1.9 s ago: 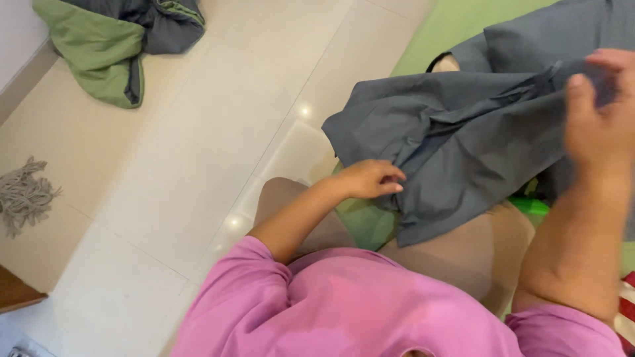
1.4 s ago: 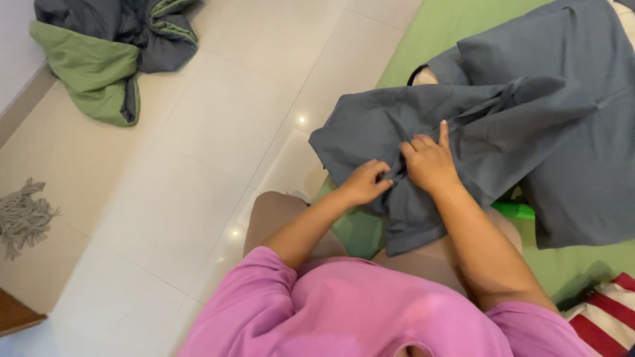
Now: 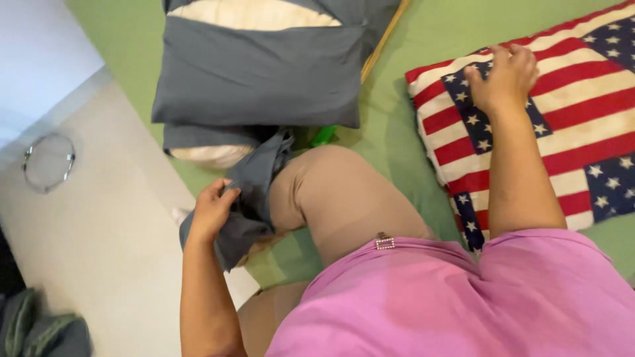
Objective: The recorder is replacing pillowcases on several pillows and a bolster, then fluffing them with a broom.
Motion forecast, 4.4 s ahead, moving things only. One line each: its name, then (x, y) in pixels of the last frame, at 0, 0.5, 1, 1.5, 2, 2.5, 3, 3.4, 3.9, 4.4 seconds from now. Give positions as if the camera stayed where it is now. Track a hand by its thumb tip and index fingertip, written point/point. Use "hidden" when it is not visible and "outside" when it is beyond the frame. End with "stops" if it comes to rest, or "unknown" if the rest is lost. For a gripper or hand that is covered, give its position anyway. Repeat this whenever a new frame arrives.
gray pillowcase: (246, 193) (229, 184) (210, 174) (221, 194) (185, 208) (191, 177) (209, 74) (224, 85) (159, 85) (215, 120)
American flag pillow: (536, 129) (555, 112) (510, 85) (303, 147) (281, 177) (26, 356) (139, 264) (180, 234) (134, 218) (107, 256)
left hand: (232, 190)/(234, 190) (196, 149)/(198, 142) (139, 157)/(137, 146) (166, 189)/(166, 182) (80, 218)/(88, 199) (145, 97)/(146, 74) (217, 216)/(217, 208) (221, 198)/(219, 188) (223, 203)/(213, 195) (267, 254)/(263, 248)
right hand: (468, 70)/(493, 48) outside (572, 16)/outside (404, 228)/(374, 222) (265, 58)/(281, 40) (259, 164)/(234, 153) (248, 92)/(225, 79) (272, 188)/(245, 158) (215, 157)/(188, 143) (256, 199)/(225, 196)

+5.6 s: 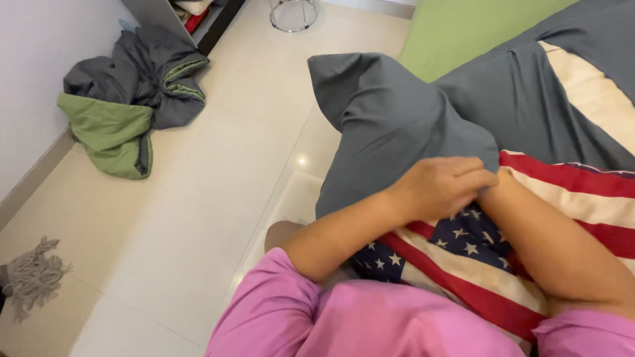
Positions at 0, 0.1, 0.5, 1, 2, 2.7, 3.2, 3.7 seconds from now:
gray pillowcase: (397, 129) (420, 127) (388, 134) (406, 109) (377, 133) (423, 79) (435, 75) (426, 88)
American flag pillow: (496, 248) (485, 245) (497, 223) (484, 203) (461, 209) (455, 202) (453, 207) (432, 193)
left hand: (482, 192)/(490, 180) (433, 184)/(437, 154) (352, 228)/(331, 185) (327, 192)/(318, 177) (318, 192)/(319, 211) (333, 98)/(280, 30) (347, 106)/(333, 101) (348, 182)/(339, 182)
right hand: (448, 190)/(438, 176) (469, 181)/(458, 168) (435, 239)/(425, 202) (404, 192)/(390, 161) (435, 107)/(431, 96) (497, 117)/(508, 94) (465, 162)/(463, 107) (364, 144)/(353, 104)

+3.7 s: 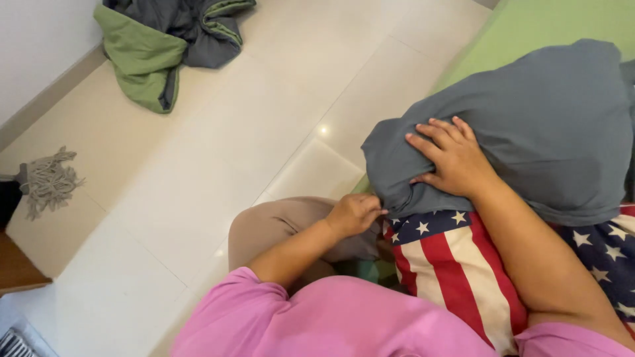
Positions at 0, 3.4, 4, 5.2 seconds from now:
gray pillowcase: (506, 139) outside (539, 108) (559, 211)
American flag pillow: (476, 258) outside (609, 264) (600, 347)
left hand: (383, 212)/(373, 210) (585, 71)/outside (469, 124)/(471, 103) (566, 116)/(568, 118)
right hand: (414, 180)/(414, 134) outside outside outside

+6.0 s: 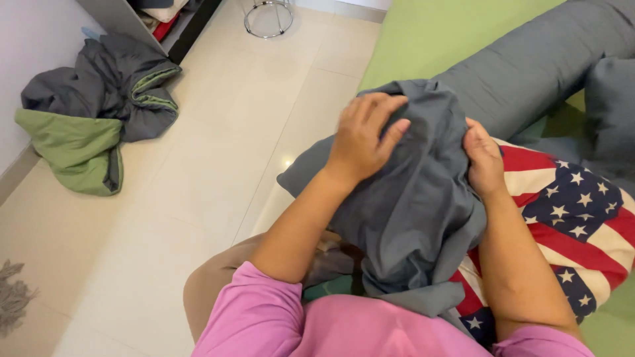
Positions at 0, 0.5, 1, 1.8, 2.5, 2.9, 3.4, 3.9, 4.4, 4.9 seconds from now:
gray pillowcase: (412, 193) (411, 208) (409, 204) (393, 224) (394, 208) (395, 174) (431, 152) (431, 145) (415, 141) (396, 143)
American flag pillow: (541, 228) (539, 227) (540, 230) (527, 229) (526, 229) (514, 233) (499, 264) (485, 263) (481, 242) (475, 248)
left hand: (409, 134)/(408, 112) (393, 168)/(386, 155) (380, 160)/(378, 148) (414, 140)/(408, 138) (380, 143)/(371, 128) (346, 98)/(340, 101) (369, 124)/(360, 98) (319, 150)/(313, 140) (333, 140)/(324, 131) (397, 204)/(391, 198)
right hand: (463, 134)/(453, 120) (440, 151)/(440, 106) (464, 135)/(468, 137) (414, 172)/(438, 151) (448, 144)/(453, 147) (482, 162)/(480, 142) (529, 177)/(545, 185) (478, 153)/(482, 140) (370, 157)/(374, 129) (370, 155)/(380, 120)

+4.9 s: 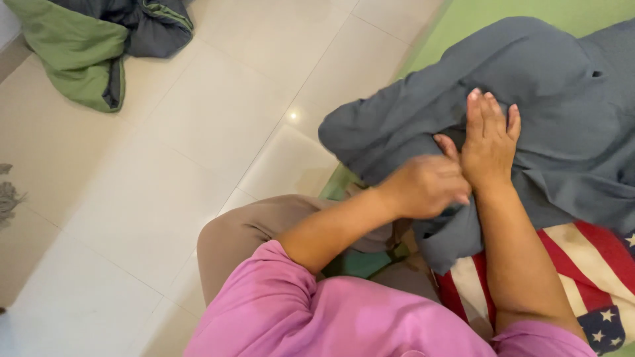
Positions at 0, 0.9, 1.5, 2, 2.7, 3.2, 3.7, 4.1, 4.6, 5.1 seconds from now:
gray pillowcase: (486, 134) (480, 138) (473, 131) (466, 132) (469, 134) (499, 138) (508, 113) (492, 134) (492, 140) outside
American flag pillow: (541, 273) (537, 273) (526, 266) (525, 273) (527, 271) (545, 283) (574, 270) (556, 271) (610, 252) (580, 178)
left hand: (467, 204)/(462, 197) (399, 156)/(395, 147) (372, 180)/(369, 177) (341, 152)/(333, 145) (371, 176)/(368, 173) (356, 170)/(363, 130) (346, 61)/(343, 35) (329, 120)/(332, 92) (439, 157)/(430, 132) (422, 70)/(400, 13)
right hand: (443, 138)/(471, 100) (453, 126)/(441, 121) (441, 137)/(455, 113) (409, 154)/(417, 147) (408, 156)/(393, 148) (433, 204)/(445, 187) (518, 223)/(528, 211) outside outside (602, 255)/(595, 181)

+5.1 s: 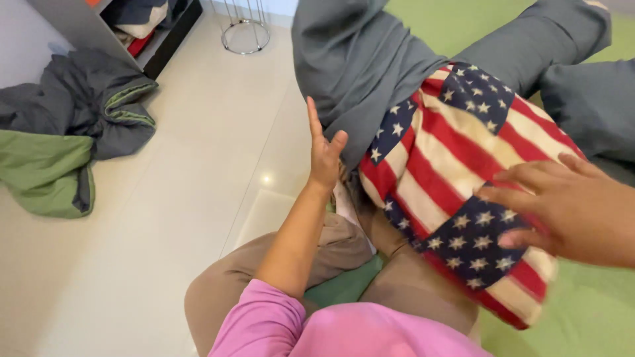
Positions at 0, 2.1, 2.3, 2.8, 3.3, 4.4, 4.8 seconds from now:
gray pillowcase: (357, 69) (438, 181) (423, 197) (428, 183) (428, 179) (425, 179) (431, 183)
American flag pillow: (461, 183) (509, 292) (473, 320) (527, 252) (472, 314) (514, 248) (524, 253)
left hand: (332, 133)/(309, 99) (446, 299)/(436, 290) (377, 197)/(378, 190) (336, 186)/(329, 189) (320, 214)/(322, 198) (324, 204)/(322, 202) (345, 229)/(343, 226)
right hand: (503, 237)/(477, 183) (493, 138)/(481, 113) (397, 144)/(392, 122) (371, 185)/(367, 155) (359, 198)/(354, 184) (348, 209)/(339, 192) (371, 214)/(366, 209)

